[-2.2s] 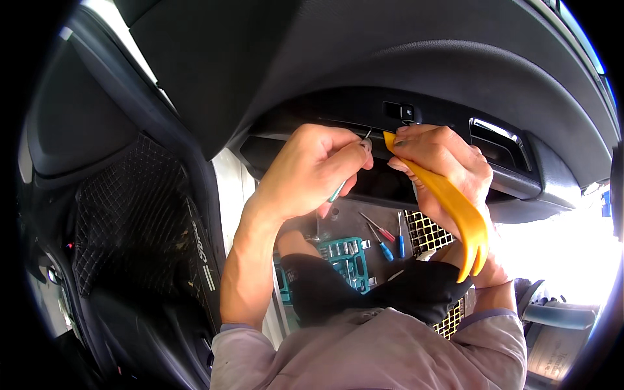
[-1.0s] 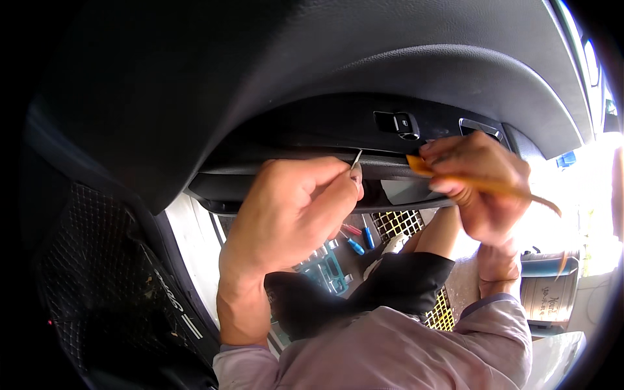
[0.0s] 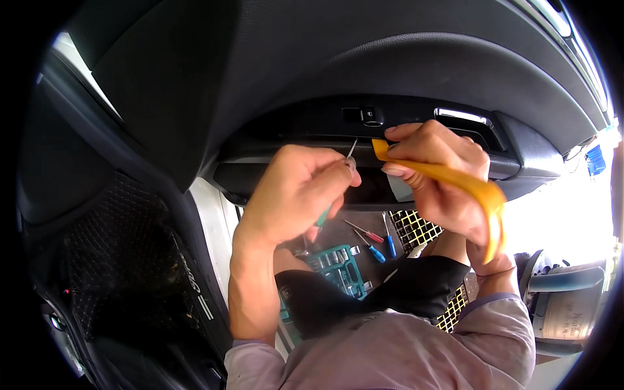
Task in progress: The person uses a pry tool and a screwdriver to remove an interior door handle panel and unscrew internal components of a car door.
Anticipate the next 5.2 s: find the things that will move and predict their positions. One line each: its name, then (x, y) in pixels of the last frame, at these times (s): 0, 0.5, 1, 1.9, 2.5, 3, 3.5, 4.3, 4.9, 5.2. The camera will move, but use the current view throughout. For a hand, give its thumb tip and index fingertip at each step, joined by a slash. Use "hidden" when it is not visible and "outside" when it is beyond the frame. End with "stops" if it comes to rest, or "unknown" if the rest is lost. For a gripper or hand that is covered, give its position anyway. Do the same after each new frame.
yellow plastic pry tool: (456, 178) (492, 130) (483, 102) (467, 209) (470, 193) (486, 164) (512, 140) (480, 93) (482, 81) (476, 81)
small green-handled screwdriver: (328, 207) (329, 207) (327, 208) (330, 207) (363, 217) (379, 208) (383, 184) (389, 203) stops
left hand: (350, 164)/(355, 186) (351, 165)/(354, 187) (349, 166)/(354, 188) (349, 166)/(354, 186) (385, 175)/(389, 194) (398, 170)/(410, 191) (410, 149)/(414, 171) (408, 160)/(411, 183) stops
right hand: (387, 168)/(400, 156) (431, 158)/(434, 144) (427, 149)/(437, 137) (416, 170)/(431, 160) (420, 185)/(429, 155) (425, 162)/(434, 156) (458, 165)/(462, 154) (443, 151)/(450, 140) (445, 139)/(454, 130) (445, 137)/(450, 128)

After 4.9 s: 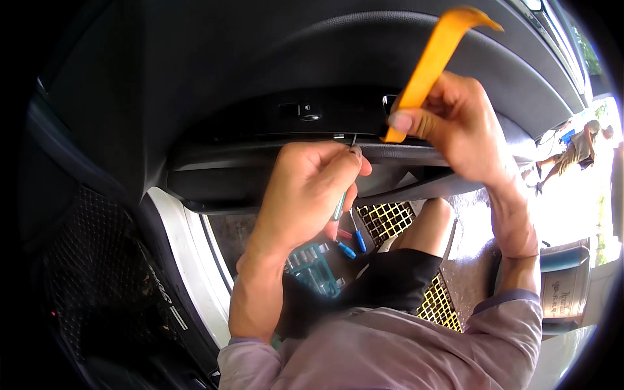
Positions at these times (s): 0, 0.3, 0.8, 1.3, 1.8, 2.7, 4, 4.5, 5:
yellow plastic pry tool: (434, 58) (427, 59) (455, 190) (479, 139) (476, 109) (495, 93) (469, 101) (477, 191) (471, 204)
small green-handled screwdriver: (342, 198) (340, 201) (340, 211) (347, 200) (339, 205) (344, 204) (336, 190) (361, 214) (410, 200)
left hand: (357, 152)/(364, 176) (356, 150)/(365, 174) (359, 159)/(368, 181) (364, 158)/(370, 179) (356, 163)/(362, 183) (360, 163)/(367, 182) (360, 155)/(361, 175) (381, 180)/(380, 204) (432, 168)/(429, 193)
right hand: (394, 124)/(405, 114) (394, 122)/(401, 112) (400, 166)/(408, 146) (413, 163)/(422, 141) (434, 143)/(435, 131) (466, 129)/(460, 119) (453, 143)/(463, 136) (444, 173)/(458, 155) (444, 179)/(457, 171)

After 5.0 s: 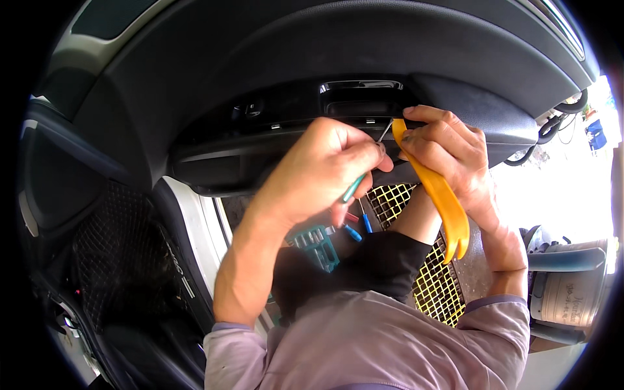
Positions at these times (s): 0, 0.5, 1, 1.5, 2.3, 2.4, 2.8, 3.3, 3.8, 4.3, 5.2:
yellow plastic pry tool: (437, 187) (418, 199) (496, 162) (480, 171) (439, 176) (442, 172) (432, 158) (500, 184) (487, 130) (462, 72) (512, 204)
small green-handled screwdriver: (358, 181) (368, 179) (374, 177) (380, 187) (375, 180) (381, 194) (337, 139) (309, 111) (284, 107) (228, 134) (169, 213)
black door handle and window switch panel: (294, 103) (294, 103) (294, 103) (294, 103) (294, 103) (294, 103) (312, 89) (314, 66) (324, 53) (322, 60) (290, 187)
left hand: (379, 149)/(383, 174) (392, 146)/(395, 173) (395, 145)/(396, 169) (402, 144)/(406, 169) (392, 139)/(400, 158) (398, 152)/(405, 169) (323, 132)/(317, 113) (281, 86)/(306, 71) (256, 77)/(286, 58) (231, 118)/(215, 90) (140, 192)/(165, 163)
right hand: (408, 160)/(415, 151) (408, 158)/(416, 156) (458, 156)/(461, 147) (445, 153)/(449, 130) (435, 139)/(438, 138) (432, 139)/(432, 137) (428, 129)/(424, 120) (481, 127)/(494, 124) (470, 34)/(442, 54) (432, 17)/(442, 36) (435, 241)/(424, 195)

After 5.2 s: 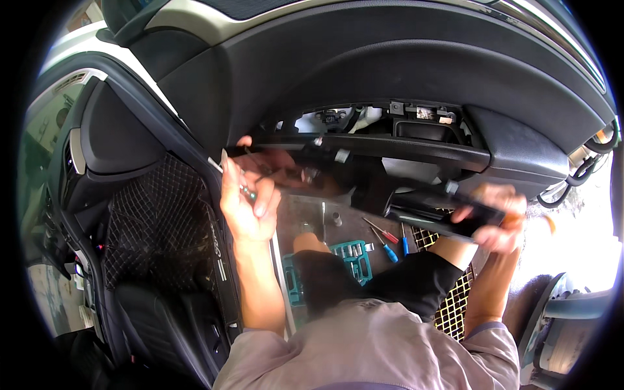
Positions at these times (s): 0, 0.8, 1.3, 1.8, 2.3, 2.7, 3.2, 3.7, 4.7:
yellow plastic pry tool: (539, 218) (388, 279) (371, 161) (299, 123) (287, 118) (285, 128) (290, 127) (293, 131) (320, 118)
black door handle and window switch panel: (361, 183) (325, 215) (291, 189) (300, 196) (326, 219) (327, 233) (328, 231) (338, 230) (366, 196)
white wiring connector with cable: (310, 164) (310, 164) (310, 164) (306, 154) (297, 155) (306, 167) (308, 163) (310, 169) (333, 155)
left hand: (217, 163)/(247, 143) (287, 182)/(301, 170) (309, 190)/(287, 167) (292, 175)/(281, 159) (268, 180)/(292, 169) (274, 187)/(301, 179) (281, 183)/(310, 175) (285, 187)/(314, 180) (310, 176)/(346, 179)
right hand: (473, 250)/(469, 204) (380, 285)/(376, 249) (350, 169)/(343, 149) (313, 157)/(315, 149) (309, 152)/(307, 150) (319, 161)/(313, 155) (323, 163)/(318, 157) (322, 167)/(319, 161) (342, 152)/(339, 147)

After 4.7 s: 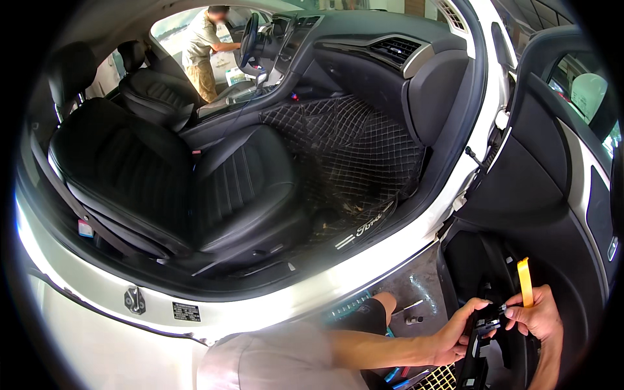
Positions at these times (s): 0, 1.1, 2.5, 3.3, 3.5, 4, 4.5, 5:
yellow plastic pry tool: (526, 284) (511, 277) (500, 275) (502, 269) (508, 262) (501, 258) (454, 327) (435, 333)
black door handle and window switch panel: (477, 346) (462, 348) (450, 334) (455, 327) (453, 329) (468, 248) (459, 253) (437, 248)
white wiring connector with cable: (503, 308) (499, 304) (493, 305) hidden hidden hidden (496, 290) (496, 290)
left hand: (485, 301)/(491, 328) (481, 296)/(493, 315) (468, 287)/(488, 315) (461, 324)/(469, 290) (474, 319)/(473, 292) (482, 284)/(484, 250) (475, 276)/(474, 246) (442, 255)/(461, 250)
right hand: (507, 313)/(508, 308) (502, 310)/(503, 305) (494, 307)/(497, 304) (498, 306)/(498, 307) (503, 303)/(501, 302) (497, 294)/(499, 285) (461, 336)/(476, 331) (410, 335)/(411, 336)

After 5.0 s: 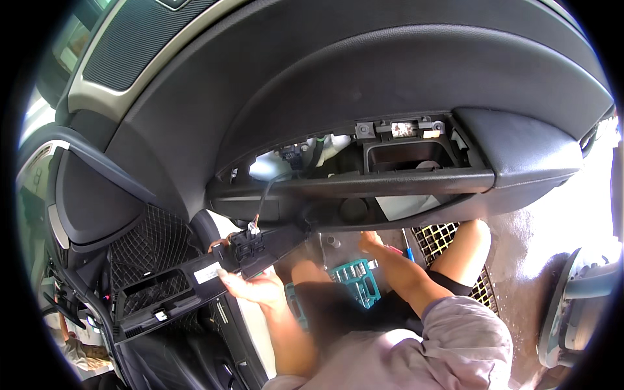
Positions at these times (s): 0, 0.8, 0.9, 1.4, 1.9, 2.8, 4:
yellow plastic pry tool: (340, 250) (358, 239) stops
black door handle and window switch panel: (205, 275) (199, 267) (202, 263) (206, 268) (218, 283) (233, 288) (209, 241)
white wiring connector with cable: (253, 228) (253, 228) (256, 236) (257, 244) (252, 240) (244, 233) (256, 235)
left hand: (212, 272)/(223, 234) (208, 273)/(210, 231) (208, 270)/(214, 229) (208, 279)/(216, 234) (229, 292)/(229, 250) (275, 287)/(222, 246) (209, 253)/(231, 224)
right hand: (360, 241)/(363, 238) (297, 256)/(287, 242) (288, 236)/(272, 221) (275, 240)/(263, 237) (278, 241)/(273, 232) (273, 220)/(255, 223) (277, 220)/(259, 223)

